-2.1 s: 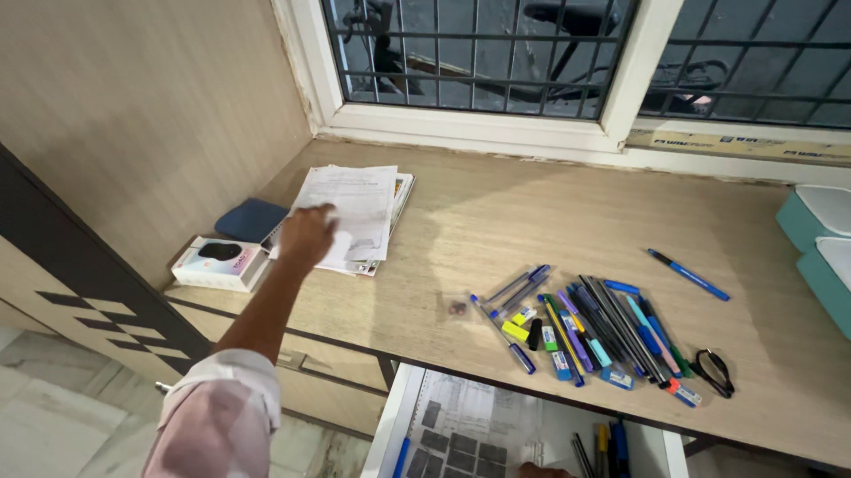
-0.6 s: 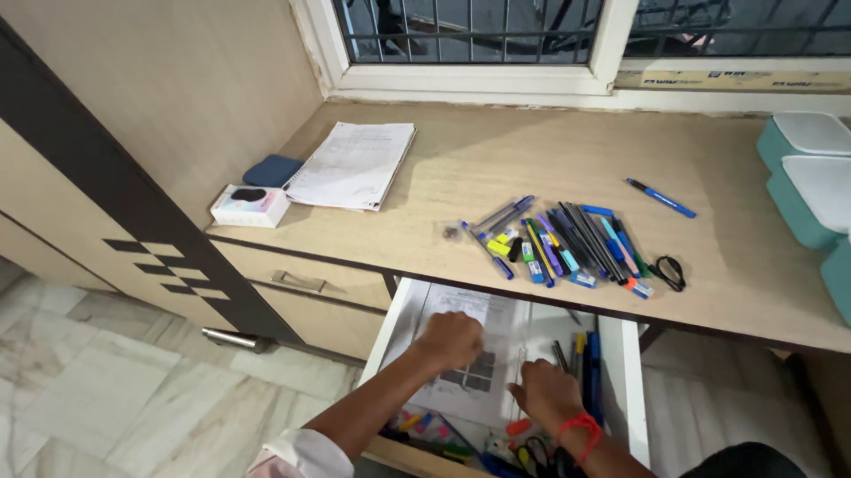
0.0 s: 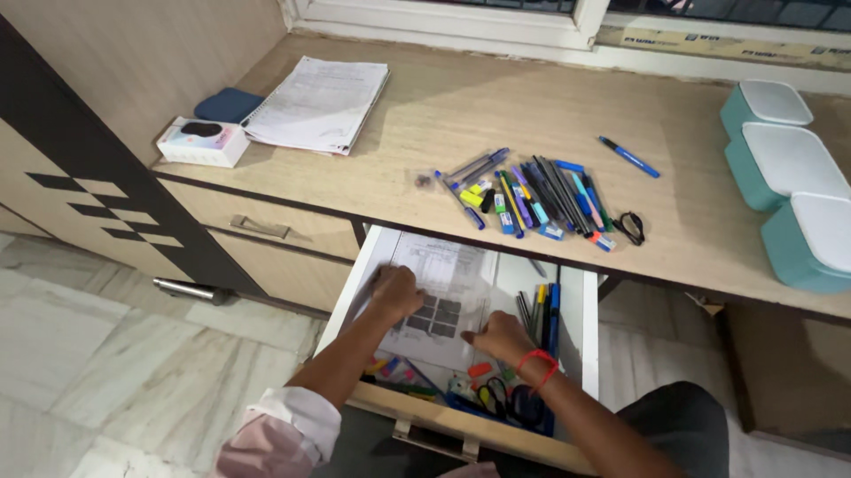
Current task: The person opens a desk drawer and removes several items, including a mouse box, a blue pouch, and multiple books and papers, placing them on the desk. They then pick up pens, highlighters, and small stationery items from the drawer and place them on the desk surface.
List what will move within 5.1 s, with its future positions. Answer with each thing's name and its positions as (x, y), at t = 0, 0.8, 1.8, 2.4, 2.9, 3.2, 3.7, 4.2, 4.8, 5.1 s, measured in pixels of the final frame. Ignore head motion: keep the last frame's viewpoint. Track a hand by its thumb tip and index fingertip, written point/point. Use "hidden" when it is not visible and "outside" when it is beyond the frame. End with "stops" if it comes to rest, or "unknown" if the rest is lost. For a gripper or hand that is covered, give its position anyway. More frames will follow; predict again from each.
stack of papers with dark printed rectangles: (439, 300) (442, 302) (446, 300) (484, 307) (468, 327) (458, 237) (396, 189) (334, 77) (312, 93) (311, 94)
left hand: (424, 294)/(403, 282) (419, 284)/(407, 281) (412, 280)/(399, 256) (430, 248)/(440, 257) (387, 226)/(414, 232) (382, 220)/(414, 219) (318, 204)/(354, 191) (326, 196)/(341, 201) (335, 198)/(335, 206) (331, 196)/(337, 207)
right hand: (461, 335)/(487, 342) (477, 304)/(485, 315) (470, 297)/(469, 292) (535, 317)/(519, 326) (548, 322)/(539, 321) (503, 232)/(491, 226) (440, 189)/(434, 164) (361, 95)/(373, 68) (337, 107)/(340, 101) (342, 109)/(358, 103)

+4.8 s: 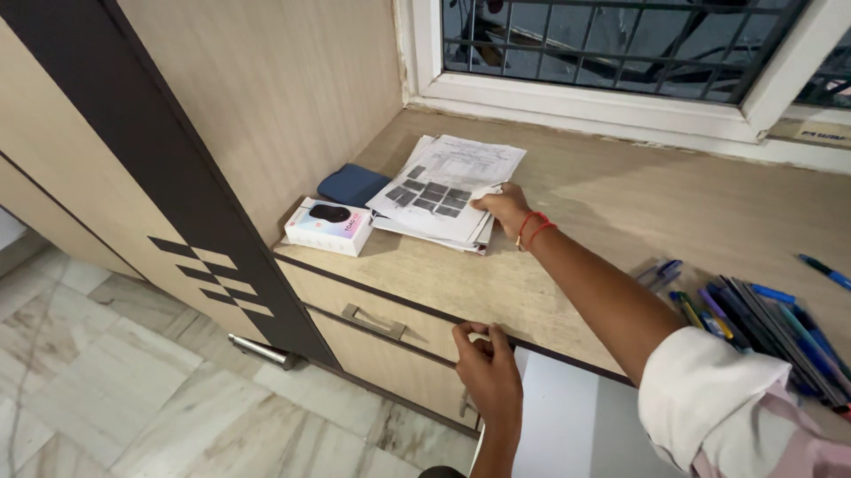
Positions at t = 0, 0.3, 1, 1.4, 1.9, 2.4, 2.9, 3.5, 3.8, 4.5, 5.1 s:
black pen: hidden hidden hidden hidden outside outside outside outside outside outside (676, 429)
left hand: (493, 324)/(490, 331) (489, 320)/(491, 332) (520, 345)/(515, 351) (617, 455)/(610, 448) outside outside outside outside/(596, 467) outside/(605, 476) outside (656, 409)/(648, 392)
right hand: (471, 201)/(473, 195) (477, 204)/(492, 197) outside outside outside outside outside outside outside outside outside

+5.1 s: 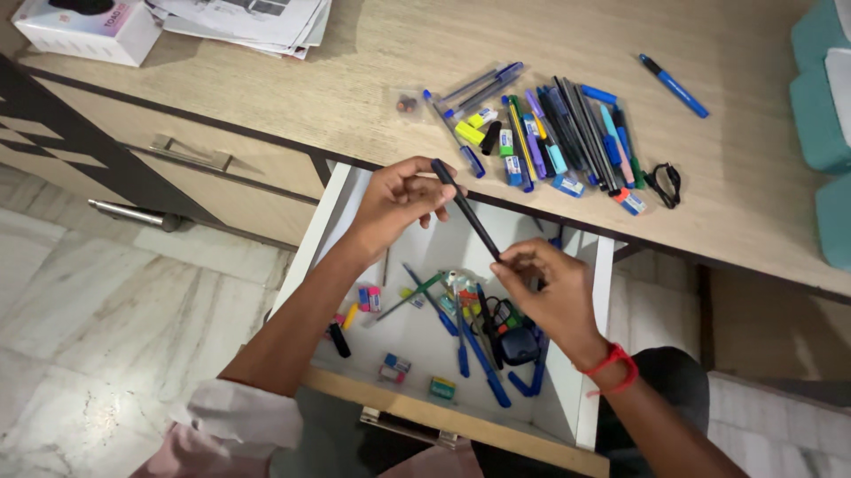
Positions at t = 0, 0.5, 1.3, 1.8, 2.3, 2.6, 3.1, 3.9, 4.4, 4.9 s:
black pen: (468, 212) (449, 173) (532, 134) (572, 138) (568, 132) (567, 133) (562, 140) (562, 140) (562, 140) hidden
black pen with blue end: (488, 325) (488, 325) (488, 325) (488, 325) (488, 325) (488, 325) (488, 325) (480, 325) (466, 272) (447, 196)
yellow-capped pen: (388, 252) (403, 240) stops
left hand: (450, 195)/(449, 182) (421, 163)/(419, 159) (459, 225)/(461, 216) (453, 281)/(443, 277) (444, 278)/(441, 277) (443, 280)/(438, 277) (435, 293)/(428, 280) (451, 306)/(445, 283) (473, 279)/(465, 265) (440, 189)/(436, 192)
right hand: (496, 265)/(503, 255) (508, 210)/(512, 193) (575, 178)/(582, 167) (604, 182)/(614, 169) (583, 174)/(591, 164) (582, 174)/(590, 167) (494, 248)/(494, 242) (468, 302)/(462, 272) (467, 255)/(478, 223) (483, 238)/(490, 225)

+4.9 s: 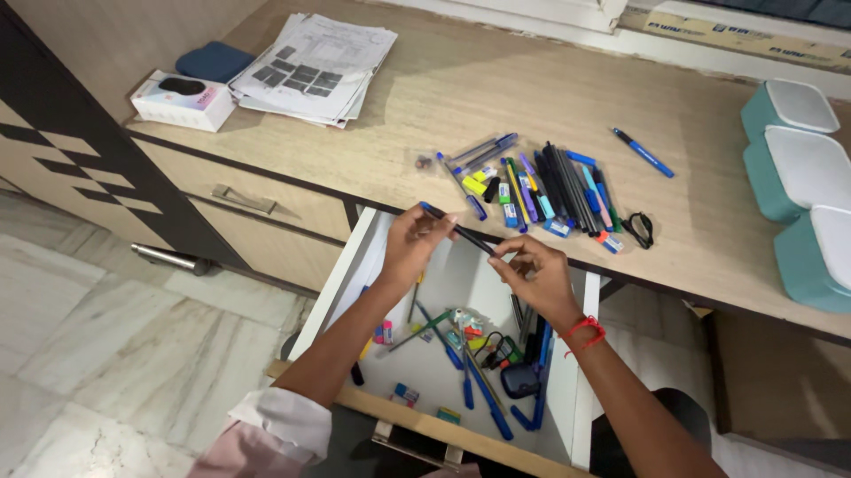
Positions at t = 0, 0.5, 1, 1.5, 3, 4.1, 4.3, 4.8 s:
black pen with blue end: (460, 230) (460, 222) (546, 198) (542, 191) (547, 185) hidden hidden hidden
yellow-capped pen: (416, 292) (416, 292) hidden hidden (439, 289) (458, 261) (455, 253) (461, 237)
left hand: (455, 220)/(451, 223) (456, 216)/(448, 234) (480, 310)/(456, 303) (482, 311)/(461, 306) (431, 302)/(426, 296) (469, 270)/(463, 265) (470, 259)/(469, 257) (455, 227)/(456, 230)
right hand: (492, 262)/(497, 252) (501, 252)/(501, 244) (551, 226)/(559, 217) (548, 226)/(552, 215) (489, 311)/(493, 306) (471, 311)/(480, 287) (477, 293)/(482, 279) (491, 263)/(499, 249)

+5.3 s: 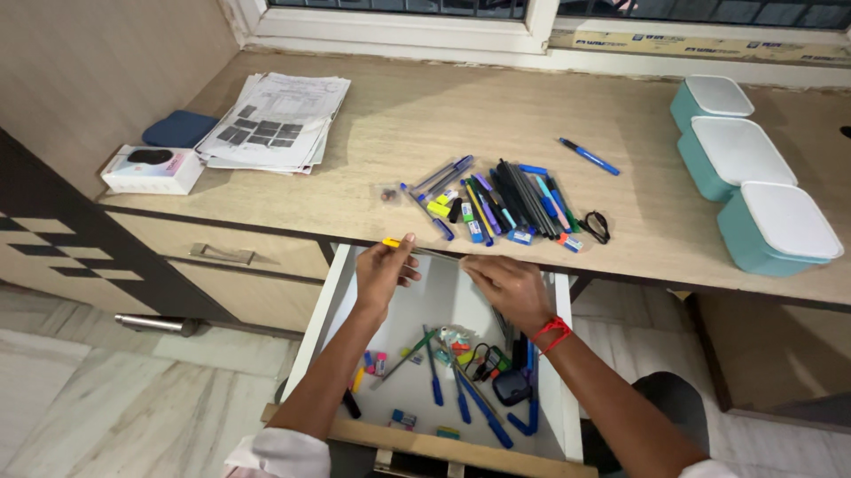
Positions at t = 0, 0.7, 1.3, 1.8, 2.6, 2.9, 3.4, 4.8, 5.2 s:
yellow-capped pen: (422, 251) (511, 201) (502, 199) (495, 193) stops
green-capped pen: (408, 353) (408, 353) (404, 360) (403, 358) (445, 301) (435, 269) (425, 250) (509, 202) (505, 197)
left hand: (411, 237)/(413, 251) (450, 307)/(447, 302) (423, 350)/(419, 334) (418, 348)/(415, 333) (452, 292)/(444, 291) (440, 263)/(430, 261) (414, 238)/(408, 241) (412, 240)/(421, 252) (419, 245)/(423, 269)
right hand: (469, 271)/(468, 261) (525, 230)/(533, 225) (518, 232)/(523, 226) (507, 236)/(510, 233) (455, 287)/(466, 288) (457, 278)/(469, 273) (468, 268)/(468, 256) (523, 232)/(530, 229) (523, 234)/(529, 229)

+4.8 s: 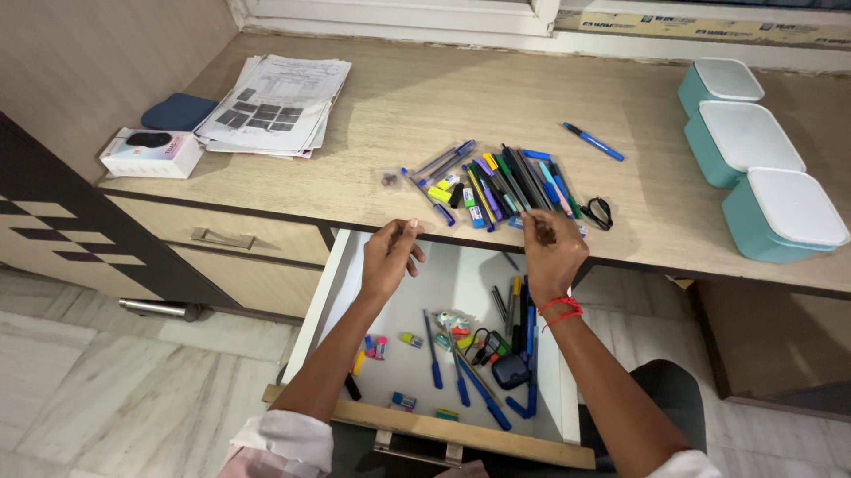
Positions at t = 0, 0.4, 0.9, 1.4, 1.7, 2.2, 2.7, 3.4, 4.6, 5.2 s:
blue-capped pen: (432, 351) (432, 351) (432, 351) (422, 339) (457, 323) (425, 298) (419, 284) (515, 172) (527, 176) (527, 176)
left hand: (414, 221)/(422, 234) (421, 226)/(425, 251) (435, 316)/(412, 319) (434, 308)/(418, 315) (442, 280)/(442, 293) (447, 262)/(449, 274) (448, 267)/(446, 274) (386, 214)/(401, 247) (425, 249)/(424, 262) (429, 323)/(448, 308)
right hand: (526, 215)/(533, 211) (526, 216)/(532, 211) (459, 301)/(468, 296) (458, 295)/(465, 291) (460, 284)/(462, 277) (462, 275)/(450, 244) (457, 267)/(454, 257) (541, 213)/(548, 209) (538, 212)/(541, 212) (460, 294)/(478, 295)

